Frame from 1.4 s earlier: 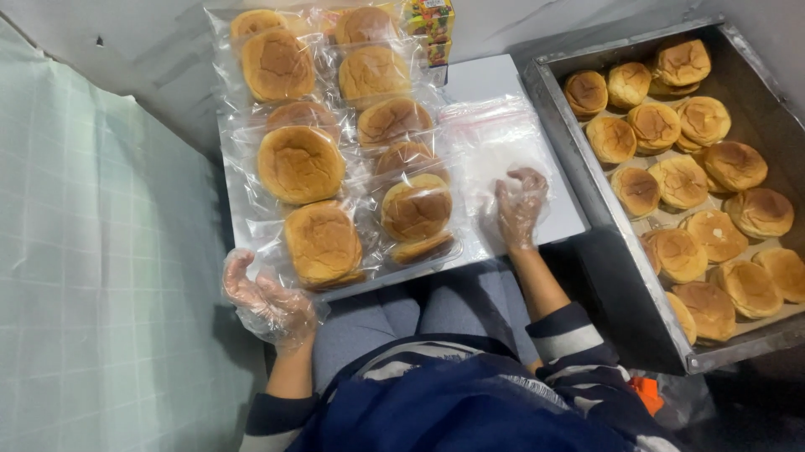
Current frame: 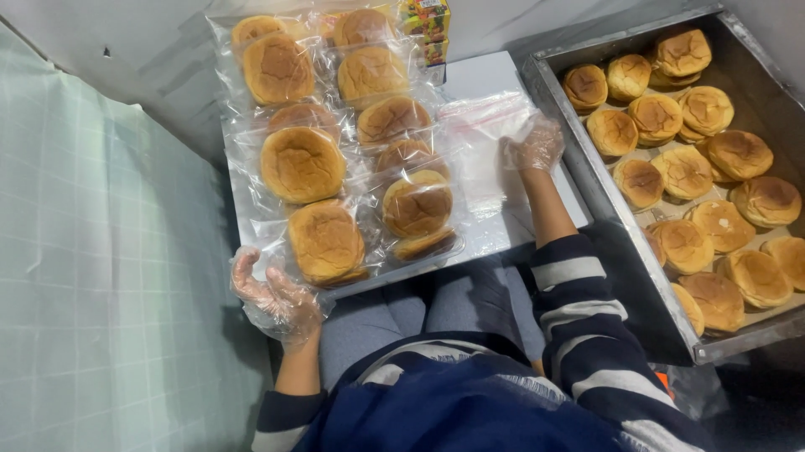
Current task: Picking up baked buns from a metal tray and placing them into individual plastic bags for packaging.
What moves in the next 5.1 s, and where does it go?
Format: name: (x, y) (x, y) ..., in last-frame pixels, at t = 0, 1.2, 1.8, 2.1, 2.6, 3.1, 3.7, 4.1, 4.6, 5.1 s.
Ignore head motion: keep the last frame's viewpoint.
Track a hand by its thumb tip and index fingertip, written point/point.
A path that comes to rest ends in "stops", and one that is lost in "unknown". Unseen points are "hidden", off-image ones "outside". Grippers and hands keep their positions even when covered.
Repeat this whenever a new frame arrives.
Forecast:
clear plastic bag: (491, 144) (575, 106) (538, 124) (473, 170) (452, 196) (447, 208) (446, 205) (447, 210) (444, 215) (448, 221)
left hand: (264, 269)/(247, 255) (265, 278)/(246, 259) (444, 231)/(414, 177) (432, 207)/(426, 165) (416, 205)/(432, 180) (415, 202)/(434, 183) (414, 203)/(423, 191) (423, 207)/(437, 185) (417, 206)/(433, 193) (402, 202)/(422, 193)
right hand: (506, 142)/(534, 122) (604, 113)/(611, 113) (547, 161)/(561, 156) (507, 187)/(524, 174) (484, 179)/(494, 168) (497, 179)/(500, 170) (503, 185)/(497, 178) (488, 192)/(493, 183) (494, 191)/(491, 192) (510, 202)/(494, 190)

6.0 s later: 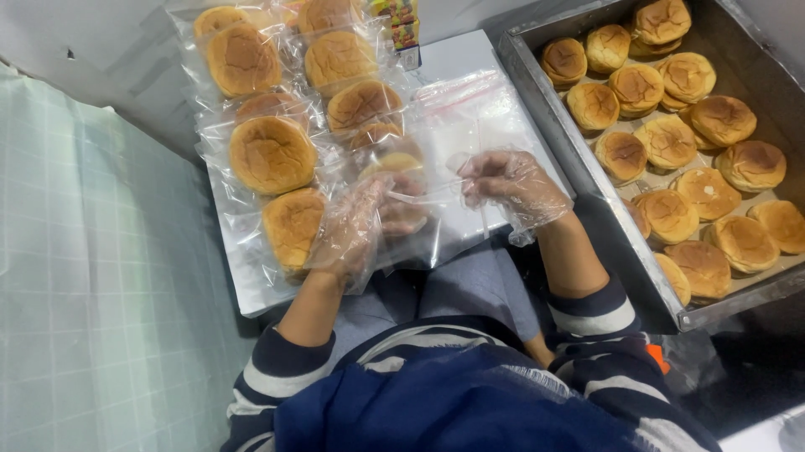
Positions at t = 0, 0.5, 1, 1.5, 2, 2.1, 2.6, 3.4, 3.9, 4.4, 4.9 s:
clear plastic bag: (418, 211) (432, 186) (424, 208) (422, 187) (422, 191) (422, 191) (418, 190) (405, 201) (401, 202) (400, 205) (395, 219)
left hand: (376, 185)/(394, 176) (353, 193)/(349, 160) (336, 195)/(375, 157) (359, 203)/(385, 177) (391, 200)/(400, 168) (391, 200)/(401, 167) (386, 201)/(398, 170) (340, 191)/(367, 173) (350, 192)/(364, 162) (387, 199)/(381, 177) (364, 156)/(374, 149)
right hand: (473, 185)/(468, 178) (508, 178)/(498, 170) (480, 179)/(473, 175) (458, 179)/(475, 173) (462, 182)/(465, 172) (462, 183)/(466, 168) (455, 182)/(455, 175) (466, 185)/(450, 177) (474, 190)/(449, 173) (497, 160)/(446, 165) (466, 194)/(414, 193)

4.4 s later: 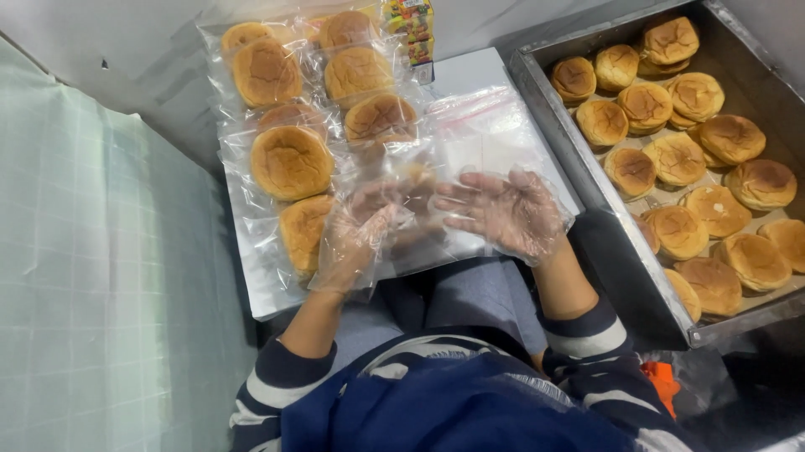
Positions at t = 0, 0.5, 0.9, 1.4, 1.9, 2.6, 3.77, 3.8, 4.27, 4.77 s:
clear plastic bag: (413, 213) (407, 227) (419, 228) (410, 243) (405, 229) (410, 219) (405, 220) (405, 220) (405, 219) (406, 226)
round golden baked bun: (649, 237) (649, 237) (649, 237) (649, 237) (649, 237) (649, 237) (653, 231) (654, 232) (658, 232) (660, 187)
left hand: (400, 207)/(395, 186) (381, 165)/(390, 159) (347, 170)/(359, 166) (349, 157)/(370, 153) (349, 165)/(374, 163) (337, 169)/(357, 172) (331, 165)/(349, 170) (331, 165)/(349, 169) (335, 165)/(351, 166) (328, 168)/(347, 169)
right hand: (508, 172)/(459, 176) (477, 204)/(426, 203) (468, 203)/(412, 205) (457, 203)/(394, 208) (473, 169)/(417, 173) (592, 122)/(550, 137) (633, 217)/(633, 216) (632, 220)/(634, 219) (640, 234)/(637, 230) (663, 180)/(669, 169)

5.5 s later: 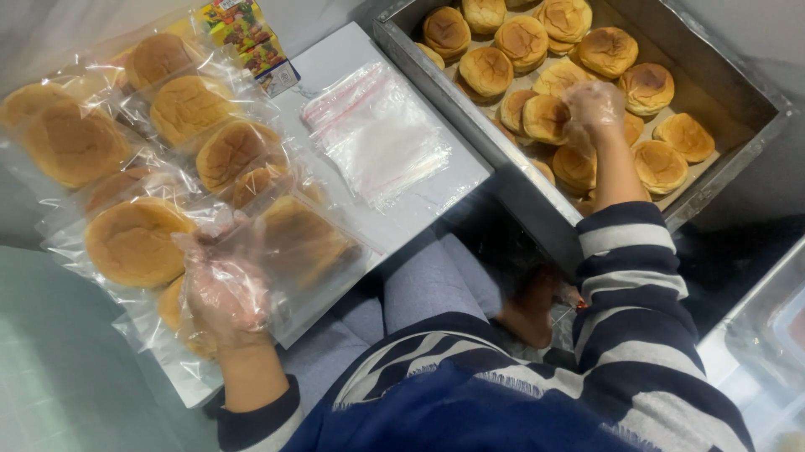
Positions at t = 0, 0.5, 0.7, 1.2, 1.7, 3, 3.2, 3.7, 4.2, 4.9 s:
clear plastic bag: (304, 261) (301, 268) (303, 271) (313, 267) (322, 260) (296, 250) (291, 245) (259, 225) (269, 216) (268, 213)
round golden baked bun: (547, 119) (541, 120) (561, 82) (552, 96) (545, 88) (307, 220) (294, 232) (241, 244) (257, 247) (249, 253)
left hand: (177, 238)/(201, 235) (181, 238)/(198, 238) (173, 246)/(200, 243) (197, 249)/(222, 246) (205, 240)/(233, 236) (249, 246)/(286, 218) (238, 239)/(281, 210) (219, 239)/(229, 230) (139, 252)/(161, 249) (171, 210)/(186, 210)
right hand: (563, 109)/(570, 119) (547, 101)/(558, 105) (553, 77)/(568, 71) (555, 86)/(560, 90) (564, 80)/(568, 87) (343, 204)/(324, 166) (331, 202)/(314, 180) (376, 198)/(342, 182) (315, 162)/(328, 162) (316, 167)/(324, 164)

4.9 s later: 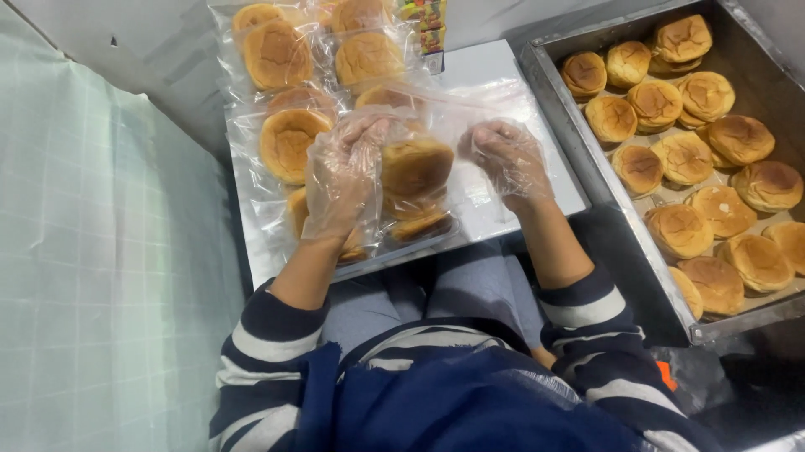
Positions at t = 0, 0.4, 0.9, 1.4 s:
clear plastic bag: (421, 151) (415, 154) (404, 161) (405, 169)
round golden baked bun: (414, 168) (407, 170) (399, 178) (401, 179)
left hand: (367, 115)/(374, 120) (372, 113)/(373, 118) (339, 127)/(338, 125) (350, 136)/(353, 124)
right hand: (468, 130)/(473, 132) (471, 136)/(494, 140) (458, 145)/(456, 134) (463, 141)/(454, 140)

